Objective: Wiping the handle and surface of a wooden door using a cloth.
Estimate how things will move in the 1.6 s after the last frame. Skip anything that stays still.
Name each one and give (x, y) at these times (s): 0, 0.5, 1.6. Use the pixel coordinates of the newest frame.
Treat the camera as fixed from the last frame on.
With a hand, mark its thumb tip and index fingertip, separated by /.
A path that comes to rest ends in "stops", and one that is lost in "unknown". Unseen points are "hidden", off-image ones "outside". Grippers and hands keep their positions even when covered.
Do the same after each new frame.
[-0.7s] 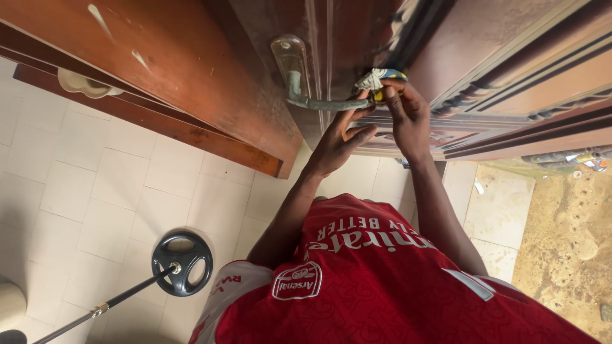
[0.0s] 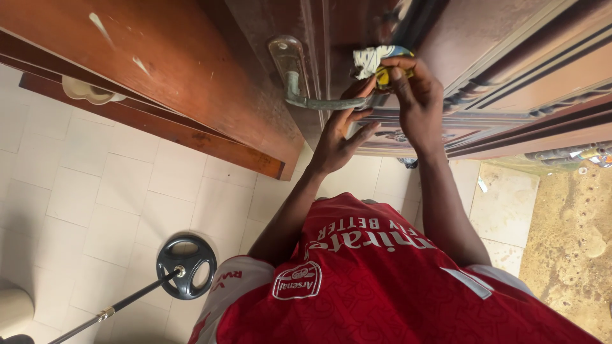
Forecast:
left hand: (376, 130)/(368, 86) (383, 129)/(370, 80) (425, 126)/(387, 53)
right hand: (393, 75)/(383, 69) (390, 72)/(382, 67) (398, 55)/(401, 43)

